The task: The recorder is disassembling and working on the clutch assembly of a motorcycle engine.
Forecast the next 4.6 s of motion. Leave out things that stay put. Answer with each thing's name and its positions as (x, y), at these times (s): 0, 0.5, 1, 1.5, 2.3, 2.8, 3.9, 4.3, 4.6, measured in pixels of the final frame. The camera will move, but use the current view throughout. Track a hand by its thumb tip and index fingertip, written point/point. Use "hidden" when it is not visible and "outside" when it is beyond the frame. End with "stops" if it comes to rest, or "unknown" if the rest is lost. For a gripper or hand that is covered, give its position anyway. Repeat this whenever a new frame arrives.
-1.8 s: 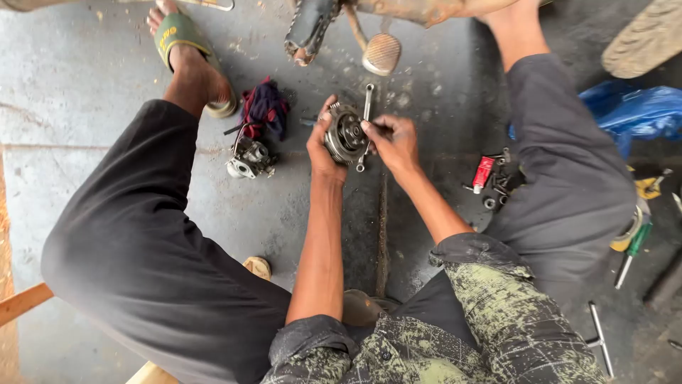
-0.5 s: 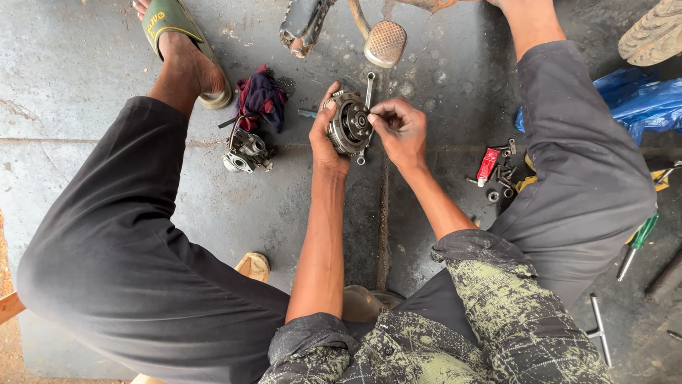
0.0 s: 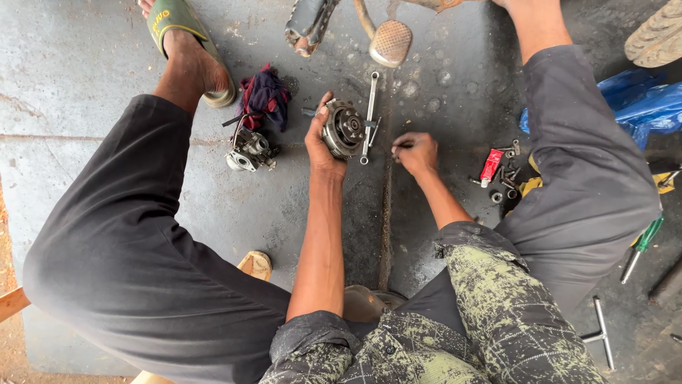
round metal clutch assembly: (343, 128) (362, 138) stops
dark clutch lifter plate with bearing: (351, 126) (370, 136) stops
left hand: (324, 110)/(331, 94) (352, 115)/(359, 100) stops
right hand: (394, 147)/(393, 144) (377, 118)/(380, 120) (376, 122)/(381, 132) (375, 121)/(379, 129) (375, 121)/(379, 124) (379, 120)/(382, 124) (378, 121)/(383, 126) (379, 122)/(385, 131) (379, 121)/(381, 121)

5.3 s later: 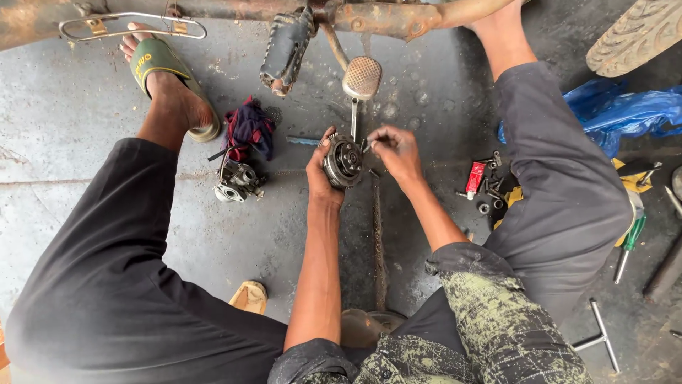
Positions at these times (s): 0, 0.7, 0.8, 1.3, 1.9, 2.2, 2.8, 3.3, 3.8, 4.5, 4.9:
right hand: (372, 144)/(369, 140) (356, 149)/(356, 144) (348, 150)/(352, 149) (352, 147)/(356, 149) (354, 145)/(359, 148) (359, 145)/(360, 145) (360, 148)/(359, 146) (355, 150)/(361, 155) (382, 151)/(379, 148) (347, 160)/(353, 159) (348, 158)/(352, 156)

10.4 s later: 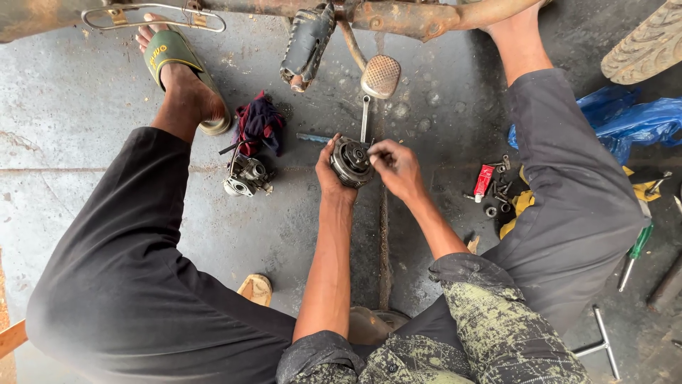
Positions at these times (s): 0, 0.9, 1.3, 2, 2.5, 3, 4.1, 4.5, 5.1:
right hand: (369, 160)/(367, 156) (368, 164)/(369, 158) (366, 163)/(371, 163) (366, 164)/(371, 157) (370, 163)/(371, 157) (372, 160)/(372, 152) (377, 157)/(373, 152) (379, 155)/(374, 152) (374, 145)/(375, 142)

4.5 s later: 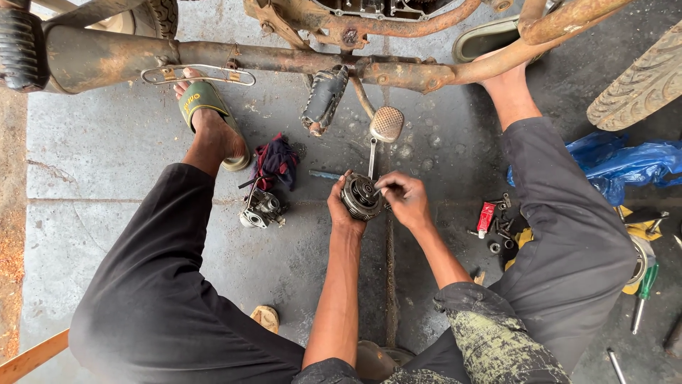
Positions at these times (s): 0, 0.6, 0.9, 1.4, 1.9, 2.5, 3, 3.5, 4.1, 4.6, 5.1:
dark clutch lifter plate with bearing: (365, 191) (364, 189) (363, 189) (364, 189) (364, 188) (364, 188) (367, 190) (366, 187) (373, 189) (390, 190) (399, 192)
left hand: (341, 178)/(351, 170) (340, 176)/(351, 165) (340, 176)/(351, 167) (342, 176)/(351, 166) (341, 174)/(352, 164) (342, 174)/(353, 164) (344, 174)/(354, 165) (343, 173)/(355, 162) (352, 173)/(360, 161) (369, 173)/(372, 165) (357, 175)/(362, 172)
right hand: (382, 190)/(377, 188) (378, 181)/(378, 178) (366, 197)/(367, 189) (369, 187)/(369, 185) (364, 191)/(373, 191) (367, 188)/(370, 187) (383, 177)/(387, 176) (388, 199)/(392, 194) (363, 202)/(365, 177) (379, 202)/(378, 188) (397, 200)/(392, 185)

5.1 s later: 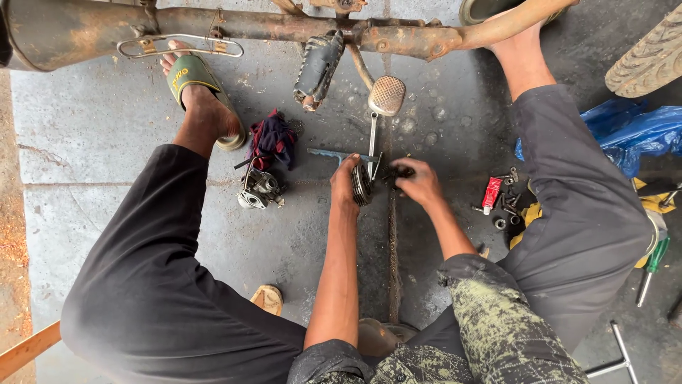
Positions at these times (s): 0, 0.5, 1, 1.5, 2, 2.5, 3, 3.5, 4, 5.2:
round metal clutch assembly: (360, 183) (360, 186) (359, 186) (361, 176) (360, 177) (352, 178) (354, 177) (354, 169) (361, 166) (367, 167)
slim metal screwdriver: hidden hidden hidden hidden hidden hidden hidden (388, 162) (400, 164) (402, 159)
left hand: (355, 157)/(360, 153) (353, 157)/(359, 160) (351, 158)/(358, 166) (346, 153)/(360, 147) (346, 154)/(359, 148) (339, 153)/(348, 157) (339, 153)/(348, 149) (332, 152)/(346, 136) (340, 151)/(357, 128) (358, 151)/(366, 131)
right hand: (397, 182)/(392, 166) (373, 191)/(371, 178) (370, 194)/(369, 184) (384, 177)/(383, 170) (384, 177)/(381, 171) (387, 177)/(389, 165) (374, 175)/(383, 172) (385, 177)/(399, 167) (410, 167)/(401, 161) (405, 157)/(402, 154)

